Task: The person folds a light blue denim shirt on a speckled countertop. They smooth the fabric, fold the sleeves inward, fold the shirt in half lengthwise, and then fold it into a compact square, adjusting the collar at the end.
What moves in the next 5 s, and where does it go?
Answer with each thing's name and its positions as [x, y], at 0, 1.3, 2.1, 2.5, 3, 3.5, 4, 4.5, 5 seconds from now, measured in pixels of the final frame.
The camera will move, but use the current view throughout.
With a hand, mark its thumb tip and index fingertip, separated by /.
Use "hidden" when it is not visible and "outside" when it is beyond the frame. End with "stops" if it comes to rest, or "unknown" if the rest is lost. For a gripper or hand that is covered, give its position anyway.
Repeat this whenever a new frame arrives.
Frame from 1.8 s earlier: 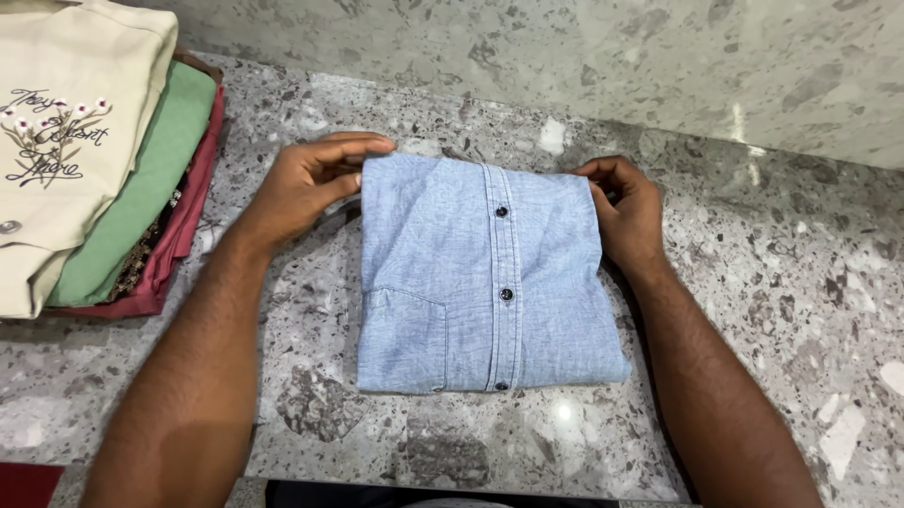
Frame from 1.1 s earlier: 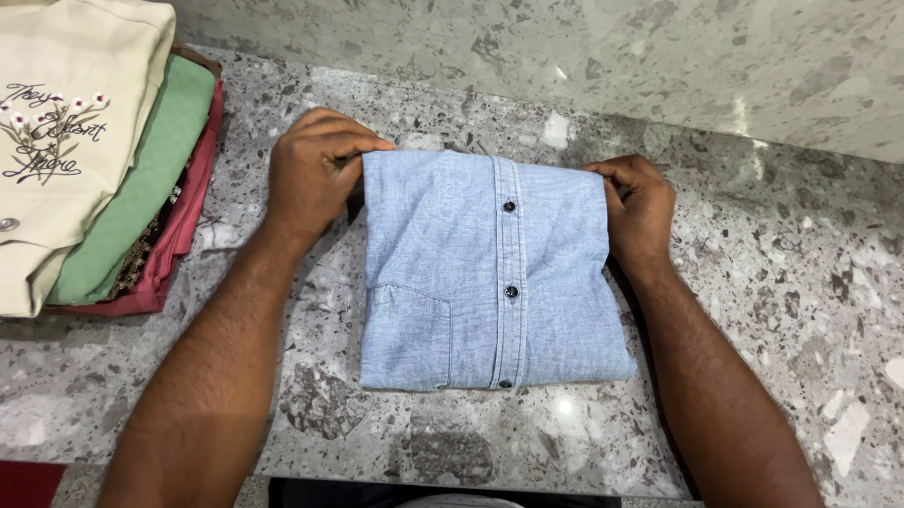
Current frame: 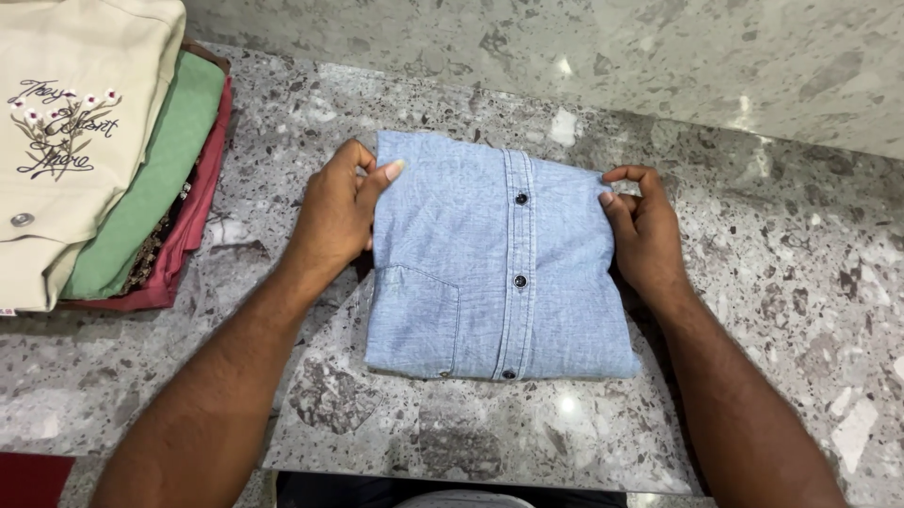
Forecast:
light blue denim shirt: [499, 260] [488, 297] [502, 310] stops
left hand: [401, 170]/[375, 184] [408, 193]/[392, 205] [433, 187]/[426, 191] [428, 199]/[413, 195] [397, 176]/[389, 186] [419, 195]/[387, 163] [508, 352]/[491, 231] [502, 341]/[458, 200] [498, 347]/[488, 216]
right hand: [601, 199]/[607, 181] [551, 315]/[543, 264] [596, 179]/[601, 156] [577, 194]/[586, 177] [604, 194]/[613, 173] [495, 342]/[492, 244] [493, 347]/[527, 219] [508, 305]/[557, 212] [509, 313]/[496, 233]

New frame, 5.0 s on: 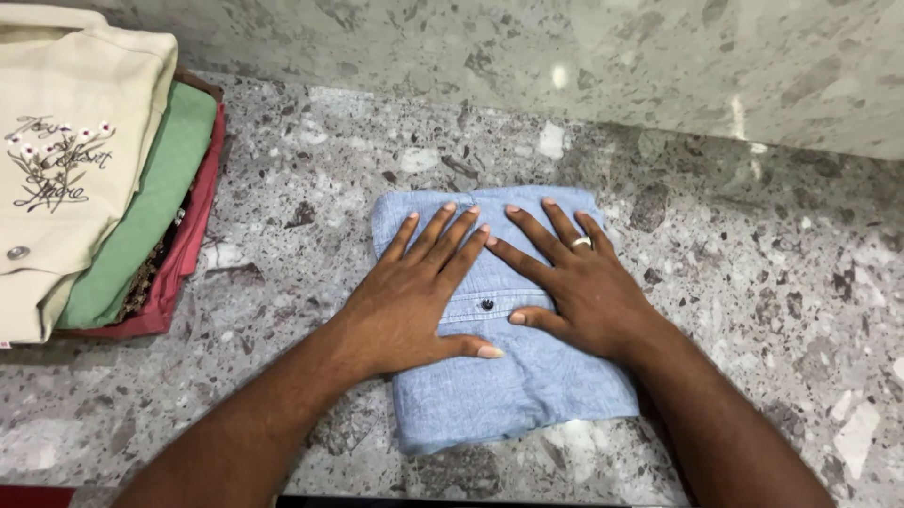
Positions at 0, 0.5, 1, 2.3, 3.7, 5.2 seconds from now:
light blue denim shirt: [501, 316] [489, 289] [483, 314] [479, 318] [474, 324] [476, 331]
left hand: [494, 358]/[479, 227] [449, 311]/[389, 190] [423, 230]/[415, 168] [356, 176]/[374, 170] [386, 182]/[372, 160] [387, 185]/[374, 158]
right hand: [505, 323]/[489, 242] [509, 293]/[542, 210] [500, 337]/[533, 255] [478, 350]/[475, 263] [372, 381]/[369, 241] [385, 401]/[371, 258]

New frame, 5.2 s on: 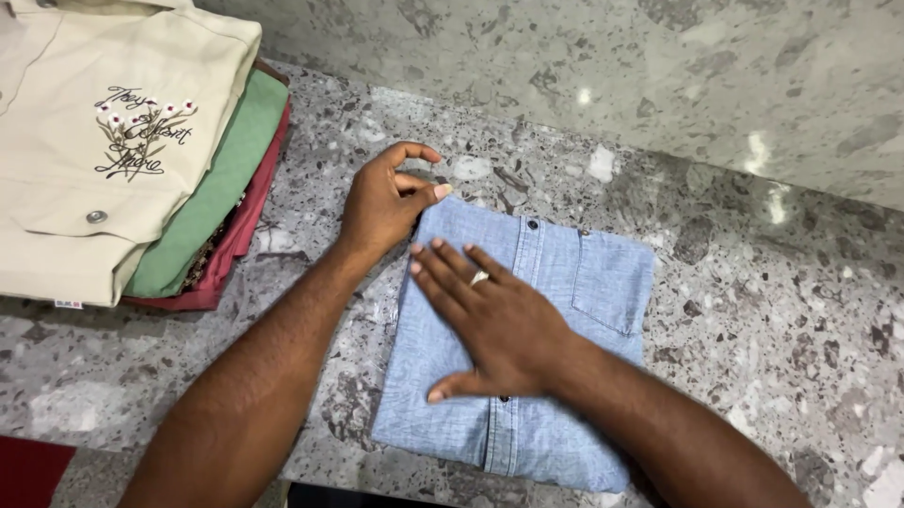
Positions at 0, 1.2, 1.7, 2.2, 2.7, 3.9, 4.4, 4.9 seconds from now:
left hand: [445, 191]/[436, 164] [447, 193]/[436, 166] [445, 193]/[435, 167] [448, 186]/[440, 148] [526, 298]/[513, 226] [524, 292]/[513, 223] [523, 287]/[511, 221] [503, 276]/[518, 219]
right hand: [428, 402]/[426, 261] [442, 434]/[410, 298] outside/[368, 440] [512, 395]/[522, 275] [504, 332]/[531, 227] [483, 350]/[530, 246] [548, 363]/[561, 260] [525, 419]/[516, 293]

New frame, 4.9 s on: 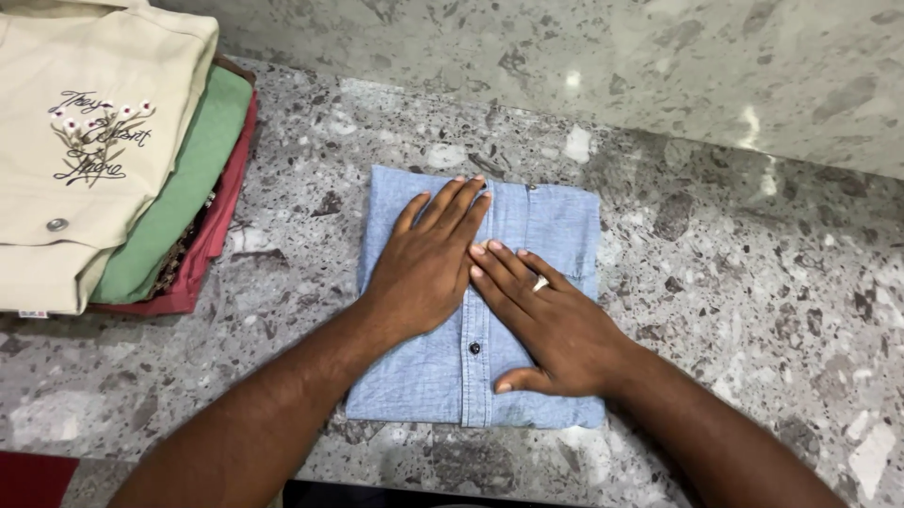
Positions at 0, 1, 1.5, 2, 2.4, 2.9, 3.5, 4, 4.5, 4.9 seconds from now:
light blue denim shirt: [479, 301] [479, 301] [479, 301] [479, 301] [479, 301] [479, 301] [473, 310] [475, 309] [491, 303] [540, 331]
left hand: [469, 253]/[480, 194] [476, 245]/[482, 192] [476, 243]/[484, 195] [475, 244]/[485, 194] [475, 243]/[484, 198] [479, 245]/[490, 196] [408, 185]/[373, 163] [413, 204]/[388, 156] [400, 204]/[405, 85] [528, 312]/[560, 303]
right hand: [495, 392]/[483, 268] [510, 493]/[462, 364] [480, 461]/[438, 367] outside/[438, 419] outside/[447, 370] [552, 263]/[578, 187] [515, 327]/[531, 259] [536, 306]/[566, 232] [523, 328]/[556, 233] [625, 338]/[556, 263]

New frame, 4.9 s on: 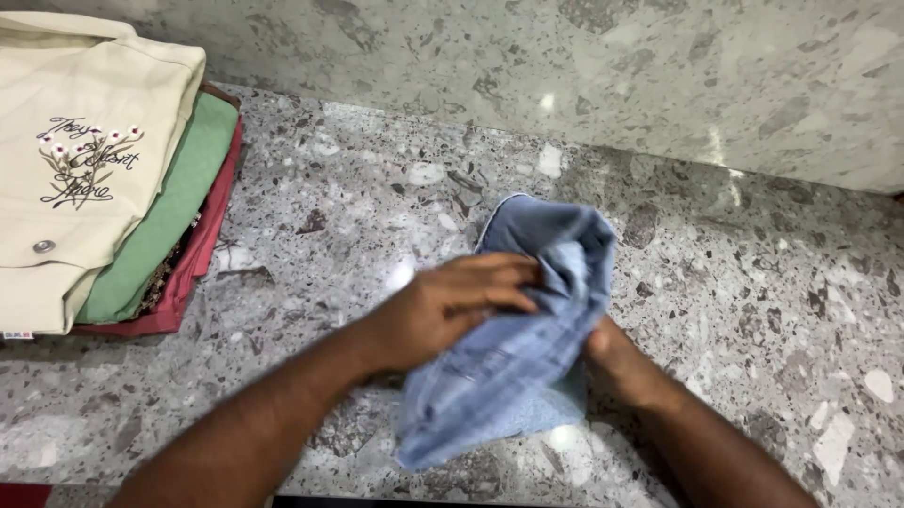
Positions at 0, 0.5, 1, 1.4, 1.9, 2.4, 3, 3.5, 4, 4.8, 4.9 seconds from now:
light blue denim shirt: [516, 332] [560, 322] [530, 273] [485, 293] [488, 269] [482, 276] [482, 312] [467, 285] [466, 275] [470, 268] [470, 261]
left hand: [505, 318]/[534, 309] [451, 235]/[411, 161] [462, 265]/[456, 206] [418, 288]/[404, 187] [364, 169]/[337, 128] [408, 268]/[393, 215] [384, 241]/[343, 260] [375, 254]/[357, 234] [385, 216]/[378, 204] [385, 184]/[364, 172] [388, 186]/[366, 167]
right hand: [594, 338]/[530, 273] [599, 319]/[546, 277] [633, 267]/[617, 246] [579, 256]/[607, 194] [577, 305]/[579, 296] [534, 316]/[549, 251] [591, 212]/[595, 191] [535, 184]/[525, 143] [564, 195]/[553, 171] [541, 184]/[536, 173] [561, 176]/[550, 161]

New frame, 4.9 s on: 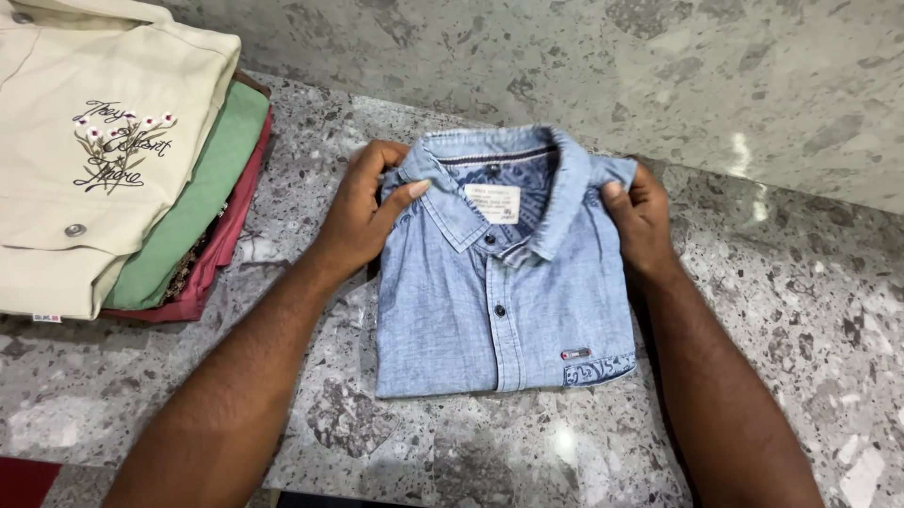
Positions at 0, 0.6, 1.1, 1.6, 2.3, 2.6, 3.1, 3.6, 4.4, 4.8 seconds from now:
left hand: [425, 188]/[405, 168] [416, 181]/[384, 155] [418, 188]/[390, 164] [530, 361]/[527, 256] [530, 332]/[465, 211] [510, 306]/[454, 202] [422, 192]/[415, 167] [410, 175]/[405, 171] [533, 353]/[544, 269] [398, 177]/[379, 155]
right hand: [599, 187]/[587, 172] [566, 198]/[613, 174] [505, 374]/[501, 285] [509, 382]/[527, 271] [555, 346]/[535, 268] [570, 283]/[584, 221] [487, 403]/[477, 334] [454, 444]/[425, 429] [569, 274]/[569, 244] [615, 200]/[603, 188]

